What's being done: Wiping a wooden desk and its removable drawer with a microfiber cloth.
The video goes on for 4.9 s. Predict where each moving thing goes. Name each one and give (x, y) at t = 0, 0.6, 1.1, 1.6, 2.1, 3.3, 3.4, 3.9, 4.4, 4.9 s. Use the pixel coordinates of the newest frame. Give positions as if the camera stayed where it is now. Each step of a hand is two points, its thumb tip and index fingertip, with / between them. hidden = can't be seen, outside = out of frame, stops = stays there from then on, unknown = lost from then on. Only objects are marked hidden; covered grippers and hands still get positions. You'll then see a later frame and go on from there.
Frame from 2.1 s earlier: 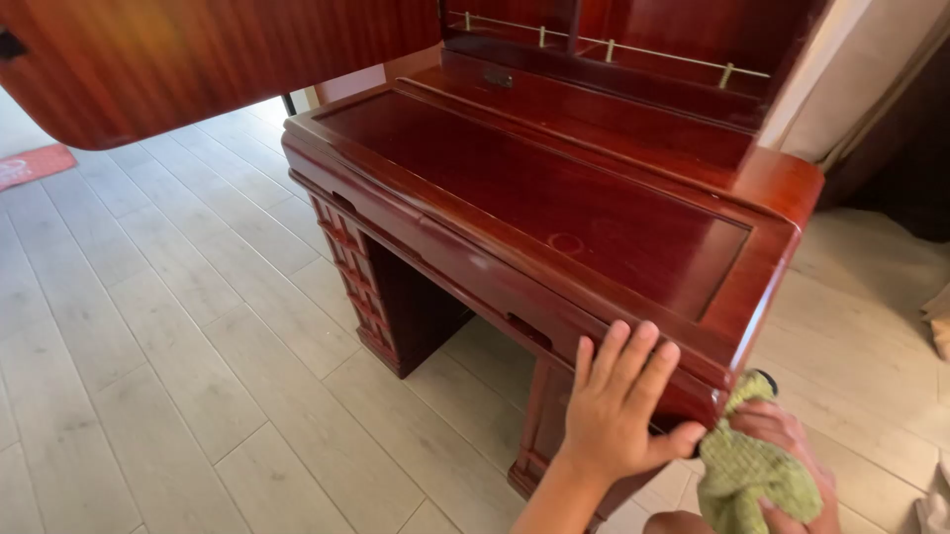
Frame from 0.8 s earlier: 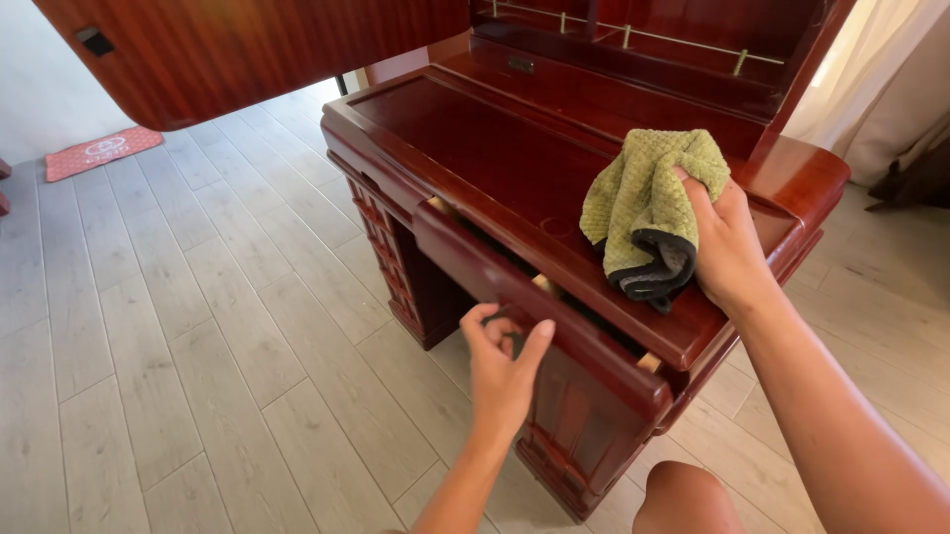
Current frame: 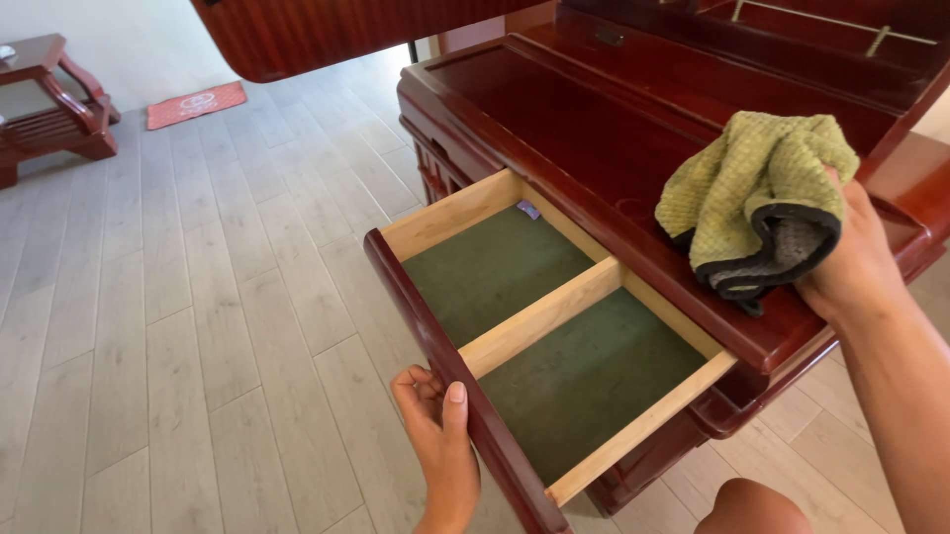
green and grey microfiber cloth: (760, 205) (752, 216) (704, 172) (628, 135) (627, 139) (636, 127) (656, 113) (589, 145) (476, 205) (519, 239)
wooden drawer with green lining: (542, 319) (539, 332) (541, 333) (541, 333) (541, 333) (541, 333) (541, 333) (541, 333) (528, 332) (522, 329)
small purple paper scrap: (528, 209) (528, 209) (528, 209) (528, 209) (520, 233) (559, 194) (564, 166) (589, 171) (619, 176) (619, 176)
left hand: (456, 389)/(438, 376) (456, 398)/(441, 390) (424, 369)/(413, 353) (504, 254)/(506, 236) (514, 239)/(512, 232) (551, 202)/(554, 188) (556, 176)/(561, 165) (657, 185)/(569, 86) (481, 219)/(462, 182) (505, 257)/(519, 229)
right hand: (771, 191)/(764, 157) (761, 201)/(752, 162) (743, 129)/(711, 127) (646, 94)/(634, 87) (630, 108)/(633, 94) (648, 97)/(644, 82) (679, 81)/(676, 59) (593, 164)/(582, 109) (578, 325)/(573, 297) (574, 306)/(579, 295)

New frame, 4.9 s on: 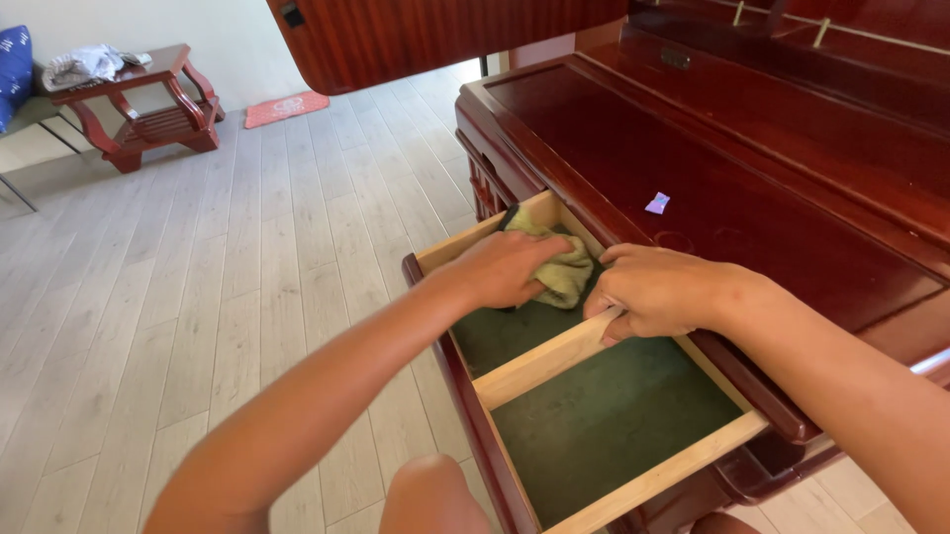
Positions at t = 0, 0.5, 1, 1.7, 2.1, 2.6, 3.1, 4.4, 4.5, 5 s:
green and grey microfiber cloth: (558, 264) (470, 274) (388, 313) (137, 471) (258, 467) (280, 379) (486, 221) (622, 318) (589, 268) (646, 335)
wooden drawer with green lining: (549, 360) (548, 370) (557, 380) (393, 442) (465, 397) (464, 427) (464, 477) (473, 464) (467, 470) (478, 458)
left hand: (541, 281)/(559, 253) (462, 283)/(472, 245) (429, 339)/(429, 327) (216, 496)/(229, 466) (319, 437)/(328, 423) (318, 398)/(311, 434) (514, 265)/(521, 229) (662, 341)/(616, 312) (629, 284)/(591, 265) (728, 400)/(655, 339)
right hand: (608, 343)/(615, 331) (603, 351)/(613, 337) (627, 354)/(625, 352) outside/(672, 454) (561, 489)/(572, 435) (556, 500)/(563, 420) (552, 532)/(548, 466) (562, 528)/(568, 454) (561, 528)/(564, 456) (563, 521)/(564, 469)

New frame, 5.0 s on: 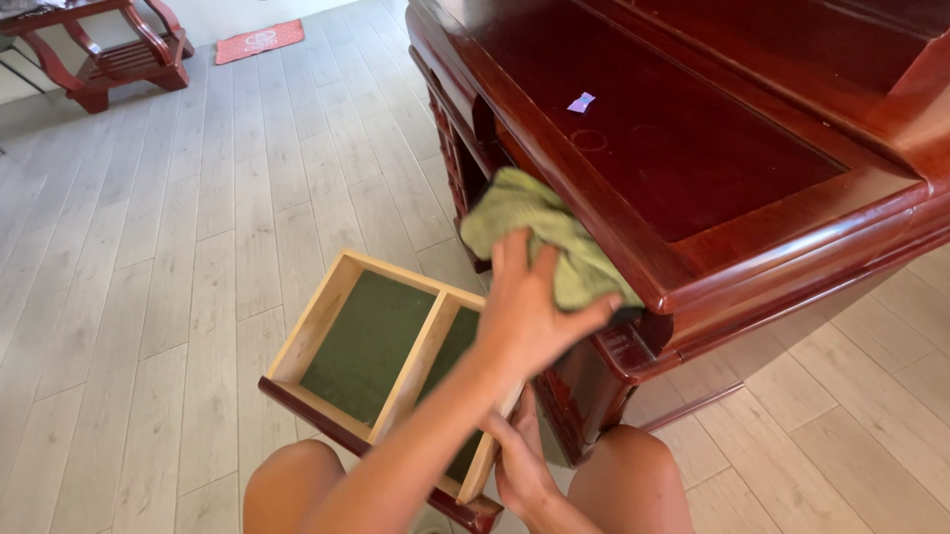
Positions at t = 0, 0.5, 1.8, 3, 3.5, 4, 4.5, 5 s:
green and grey microfiber cloth: (546, 237) (599, 338) (512, 226) (304, 260) (386, 312) (406, 342) (406, 336) (316, 314)
wooden drawer with green lining: (408, 371) hidden (407, 361) (417, 360) (420, 369) (427, 386) (433, 380) (435, 378)
left hand: (615, 293)/(560, 244) (655, 410)/(624, 372) (538, 231)/(525, 224) (270, 279)/(306, 285) (441, 339)/(419, 305) (440, 344)/(435, 354) (436, 345)/(422, 339) (312, 330)/(304, 305)

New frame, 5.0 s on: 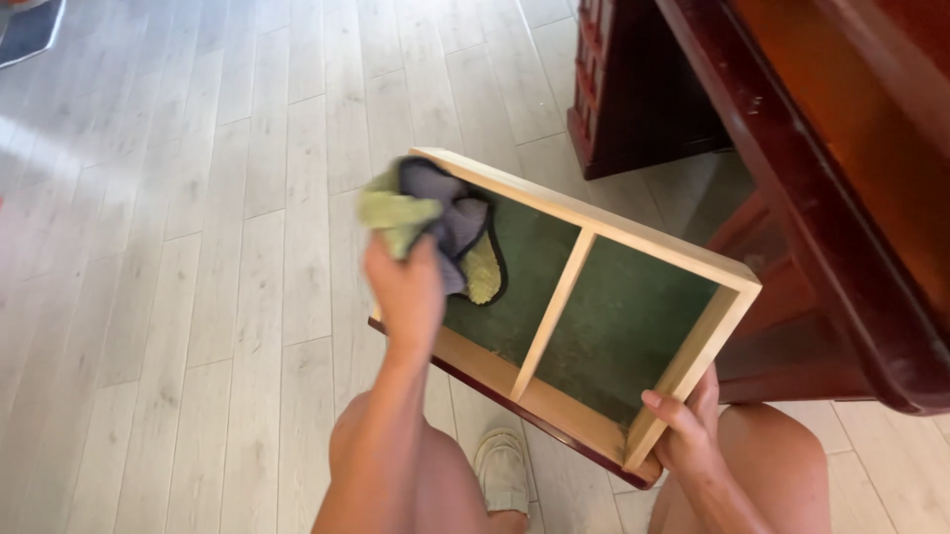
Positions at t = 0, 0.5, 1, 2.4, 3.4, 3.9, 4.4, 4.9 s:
green and grey microfiber cloth: (430, 225) (513, 244) (498, 264) (492, 246) (536, 291) (536, 299) (512, 314) (532, 329)
wooden drawer with green lining: (546, 311) (555, 310) (559, 310) (548, 320) (548, 327) (549, 330) (538, 338) (571, 325)
left hand: (426, 244)/(418, 213) (564, 280)/(566, 255) (465, 258)/(480, 241) (463, 253)/(457, 202) (637, 330)/(626, 279) (616, 319)/(627, 277) (584, 299)/(597, 267) (594, 354)/(590, 359)
right hand: (656, 405)/(671, 342) (646, 410)/(669, 334) (655, 405)/(674, 331) (636, 399)/(662, 328) (634, 401)/(663, 327) (634, 399)/(658, 327) (623, 400)/(659, 326) (642, 393)/(685, 329)

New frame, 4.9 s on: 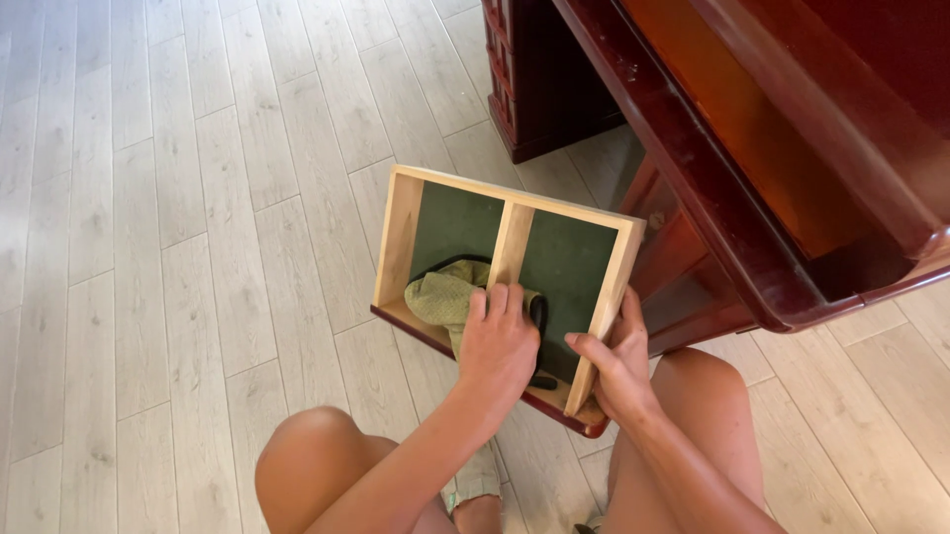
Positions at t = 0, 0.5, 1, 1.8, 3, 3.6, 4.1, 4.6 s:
green and grey microfiber cloth: (457, 300) (461, 318) (467, 348) (455, 298) (490, 310) (494, 287) (502, 291) (499, 257)
wooden drawer with green lining: (497, 291) (502, 297) (495, 304) (479, 305) (494, 295) (496, 291) (472, 317) (481, 312)
left hand: (519, 315)/(516, 320) (535, 363)/(523, 361) (566, 393)/(551, 394) (544, 262)/(518, 246) (577, 396)/(543, 395) (528, 346)/(521, 324) (503, 287)/(494, 259) (513, 288)/(507, 241)
right hand: (568, 345)/(602, 279) (560, 357)/(597, 286) (560, 359)/(597, 289) (541, 349)/(578, 284) (571, 354)/(602, 278) (563, 360)/(596, 281) (542, 372)/(572, 294) (539, 361)/(576, 292)

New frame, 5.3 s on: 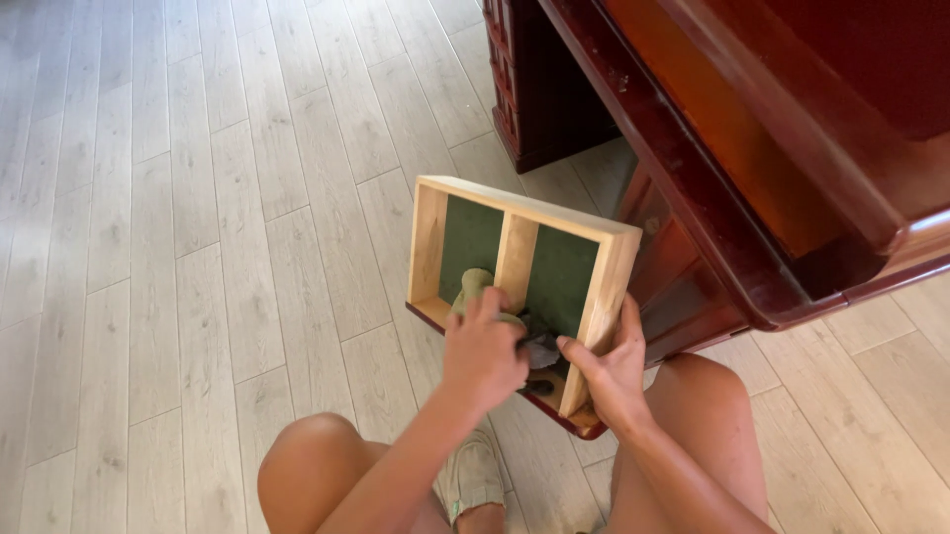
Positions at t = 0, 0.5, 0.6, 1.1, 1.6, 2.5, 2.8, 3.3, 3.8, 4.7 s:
green and grey microfiber cloth: (497, 311) (466, 256) (466, 257) (449, 283) (465, 308) (510, 359) (497, 392) (463, 361) (487, 386) (527, 370)
wooden drawer with green lining: (512, 294) (498, 297) (498, 303) (501, 273) (449, 229) (485, 300) (473, 314) (476, 305) (484, 315) (478, 314)
left hand: (513, 344)/(514, 344) (503, 245)/(497, 230) (519, 253)/(507, 242) (504, 309)/(475, 325) (469, 277)/(470, 301) (550, 404)/(538, 379) (511, 434)/(492, 419) (519, 344)/(500, 309) (546, 409)/(533, 397) (509, 373)/(527, 354)
right hand: (556, 347)/(600, 287) (567, 353)/(593, 289) (568, 354)/(595, 290) (564, 338)/(593, 268) (499, 365)/(518, 306) (570, 330)/(588, 262) (558, 332)/(582, 262) (553, 316)/(575, 265) (562, 319)/(576, 266) (563, 329)/(578, 266)

